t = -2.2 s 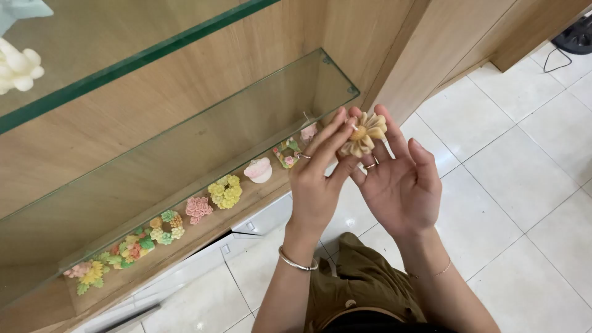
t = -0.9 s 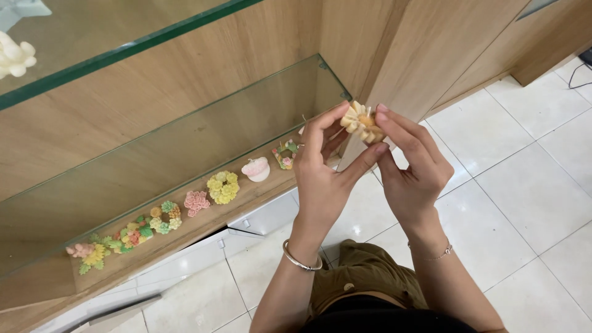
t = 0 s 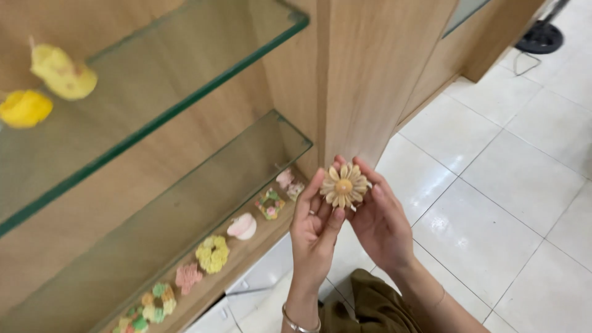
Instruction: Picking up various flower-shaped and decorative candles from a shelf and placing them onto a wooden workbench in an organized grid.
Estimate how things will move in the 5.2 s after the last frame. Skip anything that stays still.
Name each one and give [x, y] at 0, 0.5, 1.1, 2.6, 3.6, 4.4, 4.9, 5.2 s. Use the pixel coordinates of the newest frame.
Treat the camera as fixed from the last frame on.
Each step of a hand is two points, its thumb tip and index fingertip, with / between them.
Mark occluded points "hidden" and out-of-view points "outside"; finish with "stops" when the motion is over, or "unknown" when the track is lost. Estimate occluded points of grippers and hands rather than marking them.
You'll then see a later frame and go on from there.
beige daisy candle: [344, 186] [428, 241] outside outside outside outside outside outside
left hand: [342, 210]/[321, 170] [435, 266]/[419, 221] outside outside outside outside outside outside
right hand: [379, 187]/[355, 160] [466, 248]/[437, 219] outside outside outside outside outside outside

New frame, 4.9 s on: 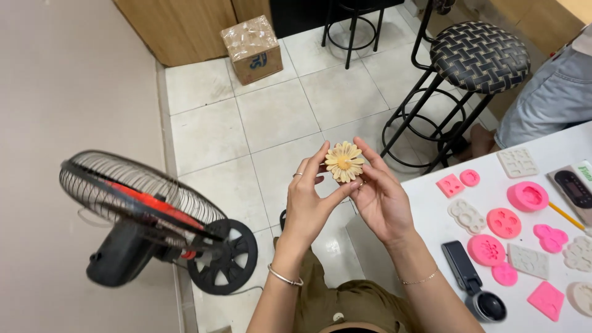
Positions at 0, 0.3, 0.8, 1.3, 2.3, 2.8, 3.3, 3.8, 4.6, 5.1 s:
beige daisy candle: [344, 162] [331, 105] [326, 42] outside outside outside outside outside outside outside
left hand: [356, 186]/[328, 141] [333, 124]/[318, 82] [323, 53]/[317, 26] outside outside outside outside outside outside outside
right hand: [368, 166]/[356, 139] [354, 112]/[344, 94] [345, 51]/[340, 42] outside outside outside outside outside outside outside

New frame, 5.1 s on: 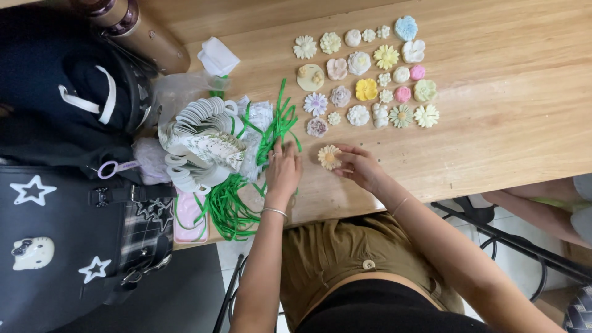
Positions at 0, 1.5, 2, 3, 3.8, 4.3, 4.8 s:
beige daisy candle: [329, 157] [321, 149] [319, 152] [315, 188] hidden hidden hidden
left hand: [298, 159]/[290, 140] [325, 166]/[310, 142] [322, 170]/[307, 146] [346, 299]/[331, 285] outside outside outside
right hand: [341, 155]/[337, 149] [337, 146]/[332, 143] [336, 151]/[332, 145] [332, 241]/[322, 244] outside outside outside

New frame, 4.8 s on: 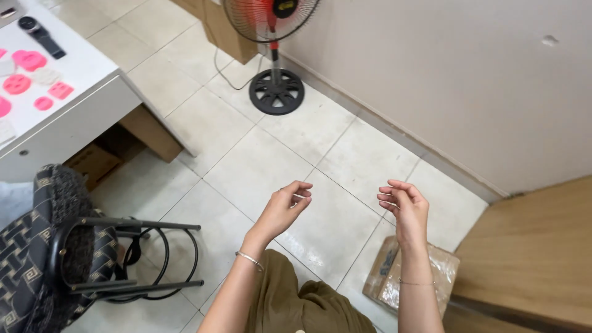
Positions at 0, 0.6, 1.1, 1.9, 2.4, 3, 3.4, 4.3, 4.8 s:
left hand: [308, 197]/[310, 188] [199, 109]/[201, 102] [145, 59]/[148, 58] outside outside outside outside outside outside
right hand: [395, 190]/[390, 183] [284, 98]/[279, 96] [202, 38]/[197, 38] outside outside outside outside outside outside

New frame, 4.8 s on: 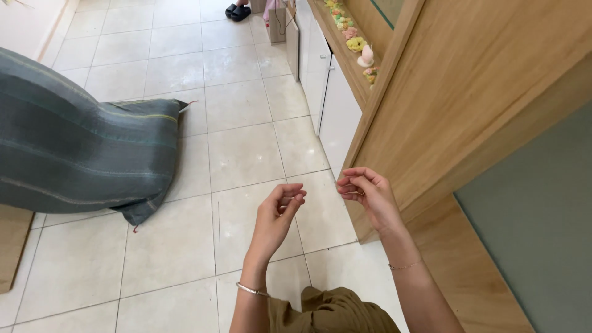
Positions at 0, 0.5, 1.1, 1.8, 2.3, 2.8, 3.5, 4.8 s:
small cream succulent candle: hidden hidden hidden outside outside outside outside [281, 6]
left hand: [300, 196]/[302, 187] [288, 129]/[291, 125] [276, 47]/[283, 46] outside outside outside outside [267, 14]/[287, 7]
right hand: [355, 177]/[345, 174] [339, 126]/[332, 125] [320, 75]/[318, 71] [294, 29]/[297, 22] [288, 35]/[294, 26] [285, 15]/[290, 7] [283, 5]/outside [287, 36]/[295, 28]

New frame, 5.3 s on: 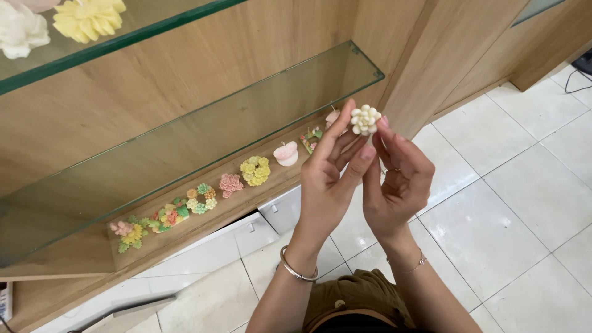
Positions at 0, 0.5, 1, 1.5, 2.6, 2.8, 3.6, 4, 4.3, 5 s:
small cream succulent candle: [365, 120] [336, 123] [272, 150] hidden outside outside outside outside outside outside
left hand: [370, 151]/[353, 103] [317, 140]/[326, 112] [281, 166]/[252, 129] [431, 189]/[459, 168] outside outside outside outside outside outside
right hand: [371, 153]/[397, 138] [353, 160]/[369, 146] [302, 169]/[303, 143] [464, 192]/[423, 174] outside outside outside outside outside outside

